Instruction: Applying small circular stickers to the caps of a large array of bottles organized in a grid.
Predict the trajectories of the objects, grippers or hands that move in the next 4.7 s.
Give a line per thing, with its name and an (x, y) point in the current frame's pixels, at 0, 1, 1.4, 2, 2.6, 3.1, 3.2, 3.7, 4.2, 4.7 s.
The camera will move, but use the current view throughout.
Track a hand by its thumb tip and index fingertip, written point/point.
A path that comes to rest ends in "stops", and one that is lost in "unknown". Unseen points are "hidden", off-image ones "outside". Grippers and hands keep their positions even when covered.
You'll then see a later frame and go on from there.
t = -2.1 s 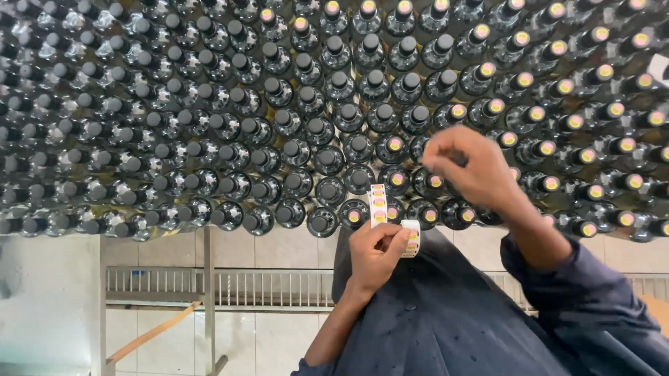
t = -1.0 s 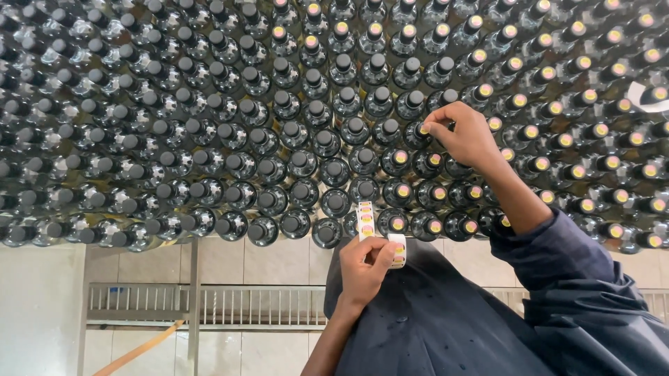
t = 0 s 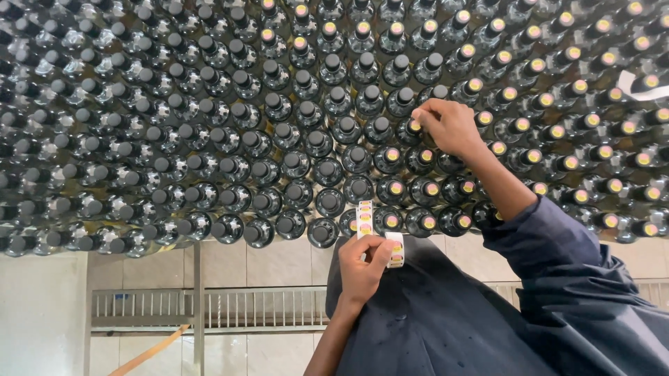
white strip of round stickers: (371, 232) (384, 223) (386, 218) (375, 221) (374, 218) (377, 219) (381, 220) (405, 204) (443, 204) (433, 201)
left hand: (389, 239)/(389, 250) (405, 235)/(407, 228) (409, 233)/(406, 236) (400, 236)/(396, 242) (398, 233)/(394, 241) (401, 234)/(398, 241) (404, 235)/(400, 242) (433, 214)/(426, 226) (466, 217)/(463, 210) (464, 215)/(454, 226)
right hand: (417, 113)/(418, 118) (413, 236)/(413, 223) (416, 223)/(414, 221) (447, 77)/(447, 94) (442, 83)/(446, 91) (432, 86)/(441, 93) (437, 83)/(443, 90) (444, 219)/(439, 194) (483, 208)/(474, 201) (463, 106)/(466, 101)

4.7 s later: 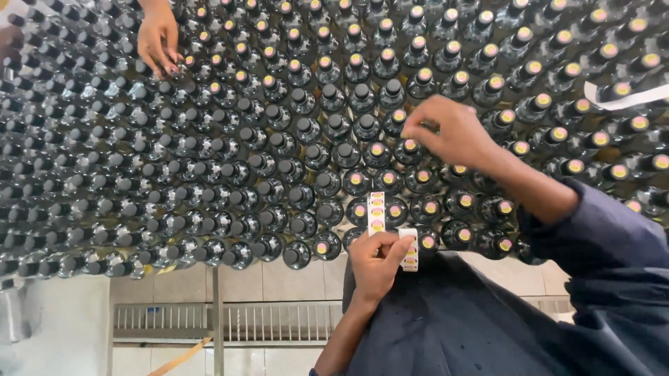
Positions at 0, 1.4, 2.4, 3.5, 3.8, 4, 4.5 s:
white strip of round stickers: (382, 225) (360, 228) (361, 228) (361, 225) (362, 226) (361, 226) (350, 241)
left hand: (410, 237)/(403, 248) (383, 240)/(379, 253) (383, 240)/(381, 253) (382, 237)/(381, 251) (383, 237)/(382, 251) (383, 237)/(381, 252) (373, 252)/(373, 271)
right hand: (406, 131)/(410, 126) (393, 85)/(395, 87) (393, 81)/(396, 85) (392, 82)/(396, 86) (388, 77)/(393, 57) (385, 81)/(397, 85) (404, 72)/(407, 87)

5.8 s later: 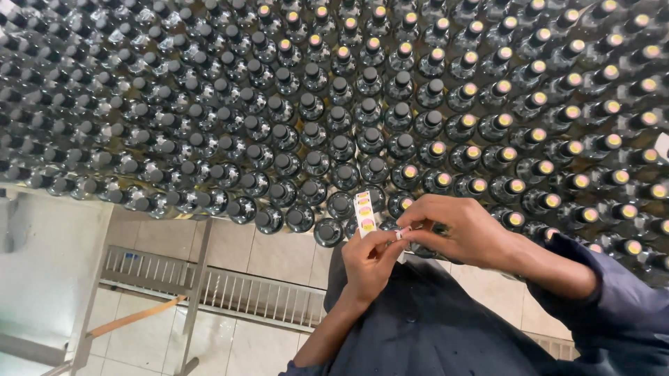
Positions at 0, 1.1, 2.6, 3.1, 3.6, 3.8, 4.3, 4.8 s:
white strip of round stickers: (372, 226) (378, 226) (367, 212) (372, 215) (369, 220) (367, 218) (369, 215) (372, 213)
left hand: (402, 239)/(397, 238) (404, 244)/(393, 256) (399, 232)/(392, 215) (399, 229)/(391, 234) (392, 235)/(388, 245) (391, 233)/(387, 246) (393, 229)/(390, 240) (395, 226)/(389, 239)
right hand: (406, 234)/(403, 229) (437, 111)/(440, 121) (400, 223)/(393, 217) (399, 218)/(396, 216) (443, 74)/(436, 90) (444, 74)/(437, 89) stops

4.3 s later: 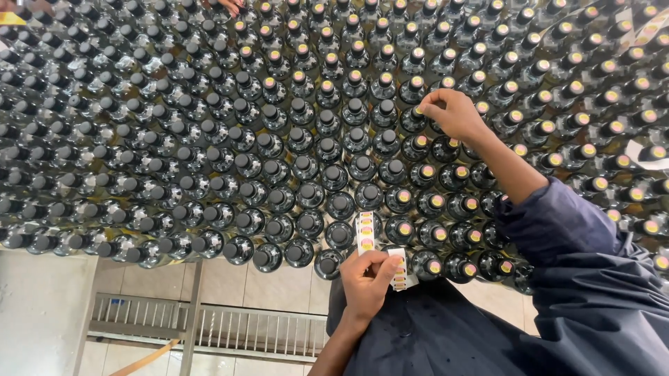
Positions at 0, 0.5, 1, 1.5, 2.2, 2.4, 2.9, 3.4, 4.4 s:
white strip of round stickers: (371, 245) (373, 243) (371, 245) (368, 249) (366, 239) (368, 241) (363, 254) (354, 258) (359, 248)
left hand: (397, 258)/(395, 269) (398, 255)/(392, 268) (396, 257)/(393, 269) (392, 261)/(388, 274) (397, 257)/(389, 245) (395, 252)/(393, 242) (392, 263)/(386, 271) (382, 266)/(378, 275) (384, 255)/(381, 268)
right hand: (423, 104)/(424, 113) (424, 105)/(423, 111) (420, 107)/(423, 108) (418, 98)/(420, 111) (399, 249)/(392, 240) (400, 249)/(396, 242) (381, 199)/(382, 194) (373, 193)/(373, 189) (373, 189)/(373, 190)

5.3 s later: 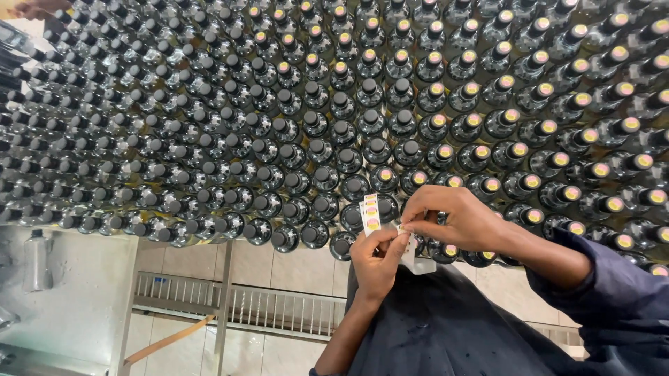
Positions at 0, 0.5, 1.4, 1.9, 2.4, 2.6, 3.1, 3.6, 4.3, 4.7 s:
white strip of round stickers: (377, 226) (381, 227) (380, 227) (376, 230) (365, 225) (372, 227) (370, 228) (377, 239) (364, 239) (367, 236)
round yellow and pink sticker: hidden hidden hidden hidden hidden hidden hidden (408, 135) (404, 116) (404, 115)
left hand: (406, 234)/(401, 236) (409, 237)/(403, 248) (407, 238)/(399, 251) (402, 238)/(397, 252) (400, 239)/(389, 223) (402, 239)/(396, 226) (396, 234)/(395, 227) (407, 250)/(399, 257) (388, 250)/(385, 262) (392, 248)/(389, 258)
right hand: (406, 225)/(401, 221) (412, 144)/(416, 142) (404, 159)/(412, 131) (417, 139)/(415, 139) (401, 232)/(396, 225) (404, 233)/(397, 228) (403, 232)/(398, 230) (413, 133)/(414, 133) (405, 112)/(409, 117) (405, 125)/(404, 103)

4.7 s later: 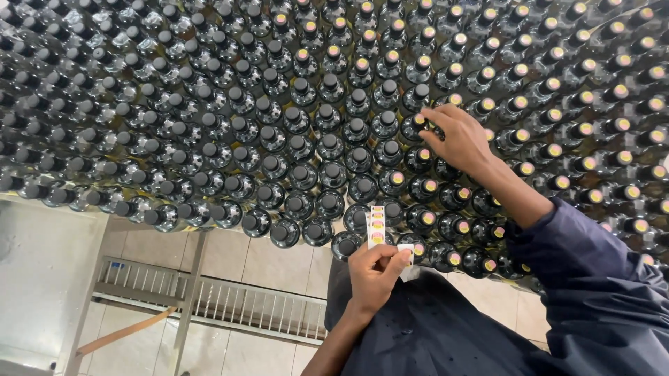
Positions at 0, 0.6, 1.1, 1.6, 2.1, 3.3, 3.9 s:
white strip of round stickers: (380, 239) (379, 238) (386, 233) (399, 238) (389, 242) (373, 231) (397, 228)
left hand: (407, 253)/(401, 264) (405, 250)/(403, 262) (416, 244)/(406, 248) (426, 246)/(421, 255) (413, 253)/(414, 262) (392, 241)/(388, 251) (401, 245)/(389, 258)
right hand: (422, 132)/(423, 109) (428, 110)/(425, 121) (419, 242)/(412, 239) (431, 238)/(428, 235) (429, 84)/(430, 93) (419, 80)/(418, 94) (423, 253)/(413, 238)

